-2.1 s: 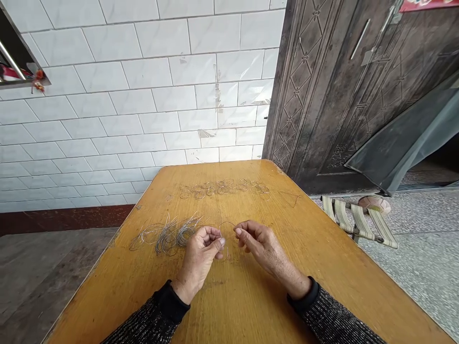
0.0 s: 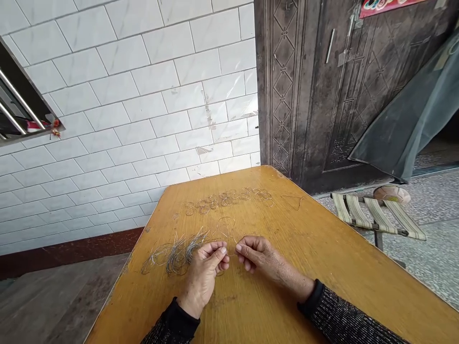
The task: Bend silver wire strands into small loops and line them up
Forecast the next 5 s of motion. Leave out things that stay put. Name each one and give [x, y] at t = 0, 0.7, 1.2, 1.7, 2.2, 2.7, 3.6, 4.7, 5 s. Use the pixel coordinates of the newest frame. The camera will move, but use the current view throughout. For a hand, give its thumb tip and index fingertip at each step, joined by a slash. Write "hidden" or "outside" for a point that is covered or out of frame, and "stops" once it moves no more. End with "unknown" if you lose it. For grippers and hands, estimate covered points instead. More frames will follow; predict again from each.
thin silver wire strand: [230, 241] [226, 245] [223, 246] [221, 241] [221, 240] [221, 242] [222, 245] [229, 251] [226, 253]
left hand: [228, 248]/[227, 246] [226, 246]/[228, 248] [225, 246]/[224, 256] [225, 246]/[226, 252] [229, 247]/[229, 254] [230, 248]/[229, 256] [226, 248]/[226, 252] [235, 256]/[234, 262] [228, 250]/[227, 255]
right hand: [234, 244]/[242, 259] [232, 256]/[242, 269] [234, 260]/[244, 272] [231, 262]/[237, 269] [232, 270]/[229, 272] [237, 275]/[231, 279] [231, 250]/[238, 263] [236, 253]/[238, 263] [229, 260]/[235, 259]

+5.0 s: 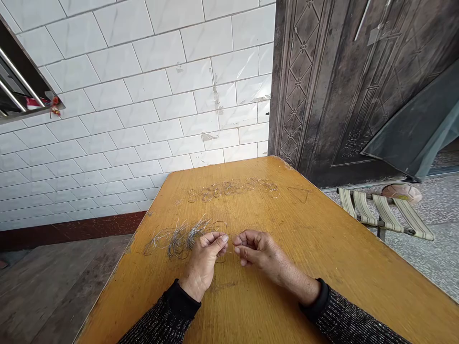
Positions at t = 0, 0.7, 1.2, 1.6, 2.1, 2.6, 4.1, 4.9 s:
thin silver wire strand: [228, 241] [229, 240] [228, 233] [234, 235] [233, 237] [232, 239] [224, 231] [218, 229]
left hand: [230, 238]/[229, 242] [231, 239]/[231, 236] [229, 240]/[228, 237] [231, 243]/[230, 241] [236, 247]/[233, 247] [232, 240]/[230, 240] [219, 229]/[216, 229] [227, 235]/[223, 234]
right hand: [231, 248]/[237, 247] [235, 241]/[242, 251] [236, 238]/[243, 249] [244, 226]/[247, 238] [239, 237]/[239, 238] [237, 246]/[243, 252] [238, 235]/[241, 245] [237, 235]/[241, 249]

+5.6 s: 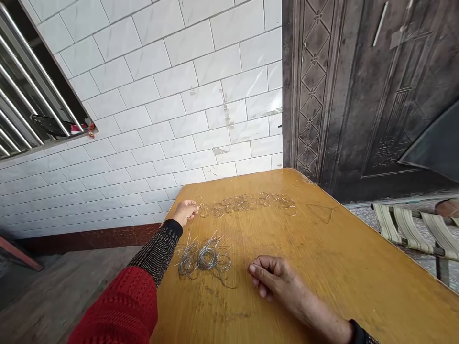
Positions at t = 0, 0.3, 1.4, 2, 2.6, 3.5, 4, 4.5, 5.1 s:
thin silver wire strand: hidden hidden [227, 276] [233, 277] [233, 268] [246, 253] [242, 247] [241, 249] [250, 259]
right hand: [247, 265]/[257, 283] [248, 268]/[256, 285] [237, 281]/[237, 281] [242, 289]/[245, 298] [254, 272]/[250, 279] [252, 257]/[249, 257] [260, 261]/[252, 253] [258, 255]/[260, 256] [258, 250]/[261, 252]

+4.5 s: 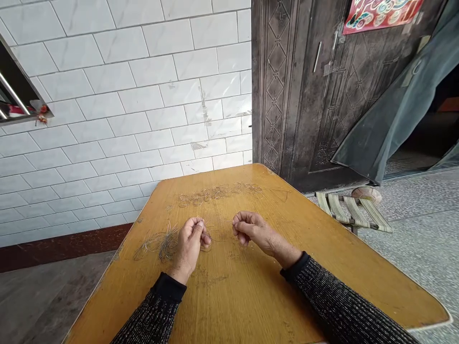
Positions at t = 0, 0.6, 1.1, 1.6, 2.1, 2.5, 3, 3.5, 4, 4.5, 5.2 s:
thin silver wire strand: [219, 225] [227, 231] [224, 222] [226, 219] [228, 231] [225, 226] [225, 234] [226, 235] [222, 224] [221, 229] [228, 244]
left hand: [205, 223]/[204, 228] [222, 233]/[219, 230] [218, 229]/[218, 225] [221, 231]/[226, 227] [226, 238]/[230, 248] [222, 239]/[225, 246] [223, 238]/[223, 251] [224, 237]/[228, 244] [216, 232]/[220, 241] [215, 235]/[217, 245] [226, 246]/[231, 253]
right hand: [233, 227]/[235, 228] [233, 223]/[235, 225] [229, 227]/[231, 226] [228, 232]/[228, 235] [232, 238]/[229, 244] [227, 238]/[227, 241] [223, 240]/[221, 229] [222, 239]/[226, 233] [223, 242]/[225, 238] [225, 236]/[225, 223] [229, 225]/[227, 229]

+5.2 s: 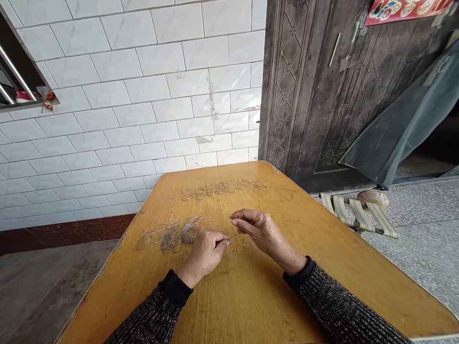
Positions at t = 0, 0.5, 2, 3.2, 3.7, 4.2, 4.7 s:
thin silver wire strand: [231, 239] [228, 249] [225, 225] [220, 228] [224, 217] [226, 222] [228, 219]
left hand: [228, 241]/[233, 249] [230, 250]/[236, 257] [220, 222]/[215, 222] [219, 217]/[215, 219] [216, 215]/[213, 218] [222, 219]/[220, 222] [228, 227]/[227, 231]
right hand: [233, 220]/[230, 225] [236, 232]/[222, 230] [231, 223]/[222, 220] [224, 231]/[216, 233] [233, 216]/[228, 216] [233, 222]/[226, 218] [236, 225]/[227, 220]

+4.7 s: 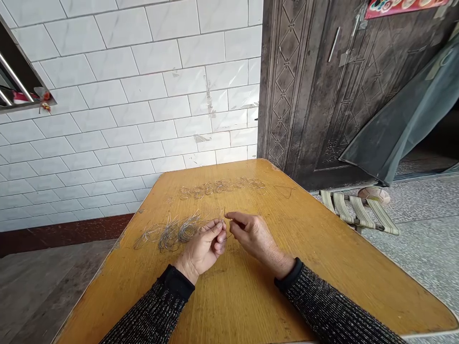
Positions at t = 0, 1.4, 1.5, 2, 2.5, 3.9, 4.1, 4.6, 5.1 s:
left hand: [224, 226]/[223, 230] [222, 224]/[229, 237] [221, 226]/[226, 236] [213, 219]/[219, 225] [217, 218]/[222, 222] [222, 224]/[222, 226] [221, 224]/[223, 227] [220, 224]/[220, 222] [216, 222]/[215, 224]
right hand: [233, 224]/[224, 219] [230, 225]/[225, 222] [229, 221]/[225, 221] [223, 221]/[222, 227] [228, 221]/[229, 225] [221, 227]/[223, 226] [220, 227]/[223, 227] [222, 227]/[227, 234] [225, 221]/[222, 231]

